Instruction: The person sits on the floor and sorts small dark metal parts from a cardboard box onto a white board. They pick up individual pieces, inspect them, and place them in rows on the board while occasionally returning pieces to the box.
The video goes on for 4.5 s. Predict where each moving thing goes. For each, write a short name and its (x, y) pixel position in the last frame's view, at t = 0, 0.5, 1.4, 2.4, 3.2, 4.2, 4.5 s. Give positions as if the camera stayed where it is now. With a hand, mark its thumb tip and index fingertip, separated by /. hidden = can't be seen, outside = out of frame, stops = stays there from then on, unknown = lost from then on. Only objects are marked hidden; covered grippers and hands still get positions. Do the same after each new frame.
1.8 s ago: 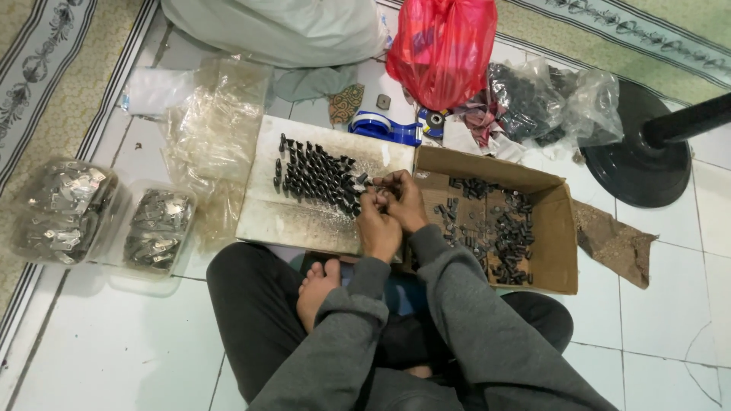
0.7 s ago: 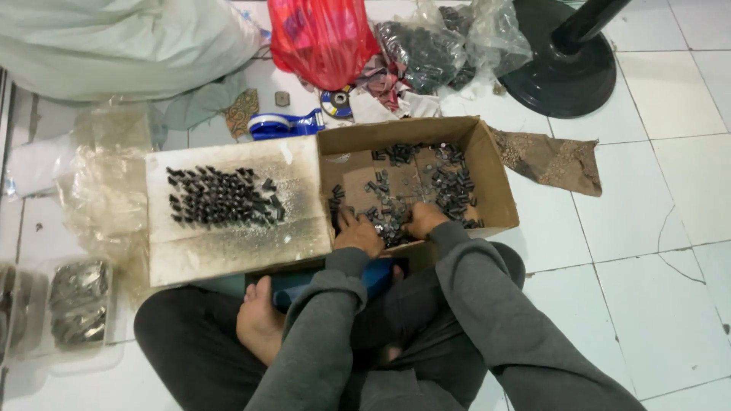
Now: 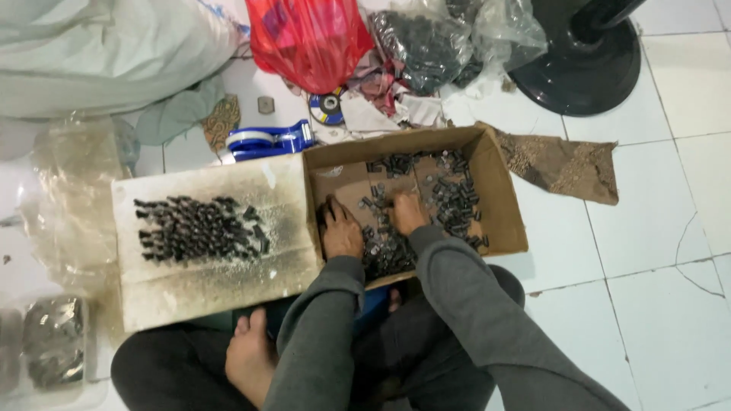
small dark metal part: hidden (365, 200) (367, 216) (354, 237) (351, 238) (258, 225) (231, 207)
left hand: (351, 227)/(339, 204) (341, 226)/(335, 216) (351, 213)/(357, 207) (348, 244)/(346, 235) (346, 248)/(347, 237) (270, 270)/(267, 254) (265, 242)/(249, 221)
right hand: (385, 207)/(389, 203) (373, 207)/(372, 202) (375, 221)/(375, 210) (359, 240)/(361, 233) (364, 243)/(356, 233) (274, 225)/(266, 211) (257, 203)/(234, 174)

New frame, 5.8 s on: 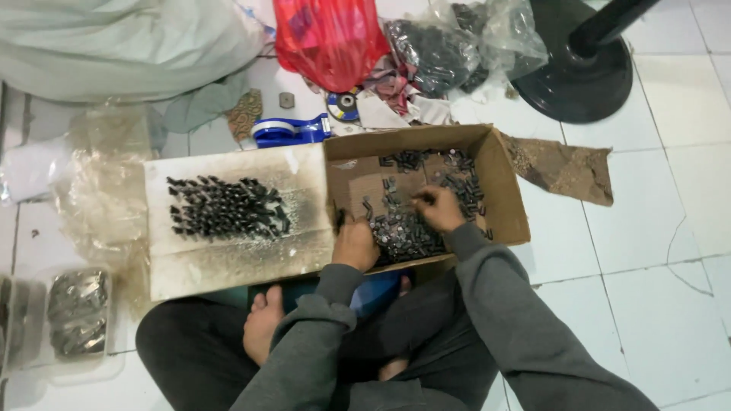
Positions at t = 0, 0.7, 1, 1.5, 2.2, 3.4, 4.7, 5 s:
small dark metal part: hidden hidden (376, 214) (391, 219) (387, 202) (366, 212) (259, 180) (265, 180)
left hand: (372, 245)/(365, 228) (368, 218)/(362, 223) (366, 222)/(363, 222) (378, 227)/(376, 218) (374, 206)/(371, 196) (363, 215)/(359, 205) (275, 200)/(277, 194) (281, 202)/(276, 190)
right hand: (416, 198)/(413, 195) (373, 201)/(368, 199) (376, 220)/(374, 217) (395, 218)/(395, 214) (389, 206)/(394, 197) (371, 214)/(369, 206) (286, 176)/(262, 154) (282, 176)/(260, 156)

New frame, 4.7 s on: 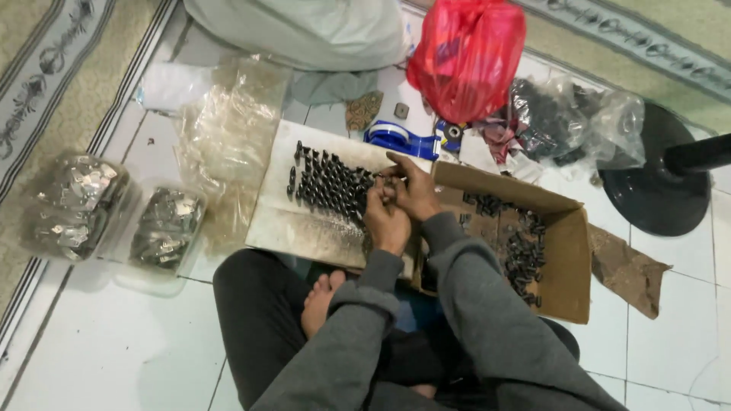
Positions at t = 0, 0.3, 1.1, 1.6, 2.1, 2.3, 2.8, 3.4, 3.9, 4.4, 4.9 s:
left hand: (385, 199)/(390, 195) (383, 201)/(383, 189) (449, 279)/(438, 250) (438, 282)/(429, 248) (442, 265)/(431, 238) (467, 240)/(453, 202) (448, 283)/(440, 265) (461, 267)/(440, 228) (453, 270)/(444, 216) (438, 267)/(436, 217) (418, 266)/(418, 251)
right hand: (396, 180)/(386, 154) (389, 179)/(379, 153) (429, 254)/(429, 258) (454, 266)/(449, 241) (445, 254)/(444, 241) (483, 228)/(486, 214) (494, 242)/(498, 244) (424, 217)/(425, 210) (499, 224)/(519, 211) (450, 256)/(443, 247) (443, 276)/(438, 254)

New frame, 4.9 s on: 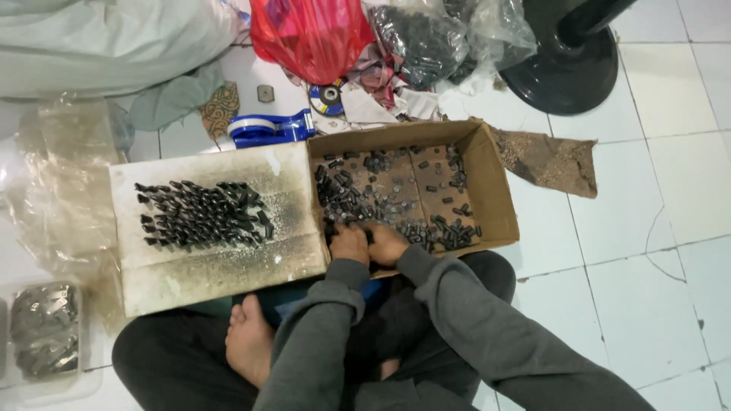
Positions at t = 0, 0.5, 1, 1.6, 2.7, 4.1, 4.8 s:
small dark metal part: hidden hidden hidden hidden (369, 222) (341, 228) (293, 228)
left hand: (356, 245)/(350, 229) (359, 243)/(353, 235) (363, 245)/(359, 243) (370, 250)/(361, 252) (333, 222)/(330, 222) (336, 234)/(330, 226) (296, 259)/(301, 250)
right hand: (367, 253)/(360, 230) (387, 199)/(385, 191) (398, 237)/(400, 231) (389, 215)/(394, 210) (367, 226)/(369, 221) (350, 235)/(348, 222) (303, 229)/(300, 218)

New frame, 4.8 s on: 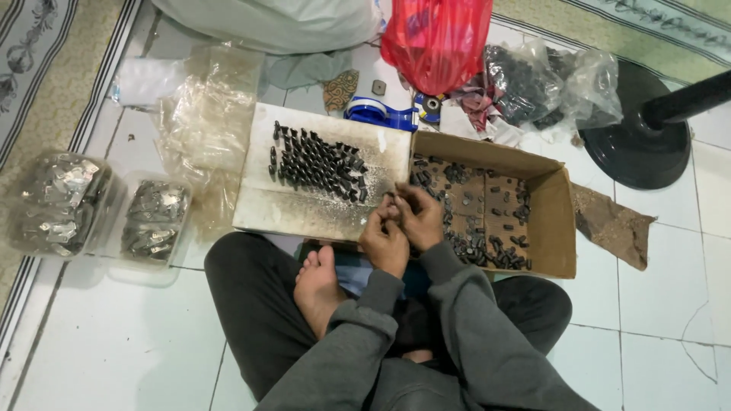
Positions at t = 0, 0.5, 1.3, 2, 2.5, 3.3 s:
small dark metal part: (392, 192) (365, 178) hidden hidden hidden hidden
small dark metal part: hidden hidden hidden hidden (445, 229) (466, 211)
left hand: (388, 217)/(395, 211) (375, 213)/(381, 205) (416, 216)/(421, 209) (435, 213)/(438, 205) (432, 220)/(427, 215) (452, 207)/(441, 201)
right hand: (398, 197)/(397, 186) (382, 187)/(386, 165) (467, 191)/(466, 186) (438, 228)/(438, 224) (437, 233)/(442, 233) (470, 214)/(473, 207)

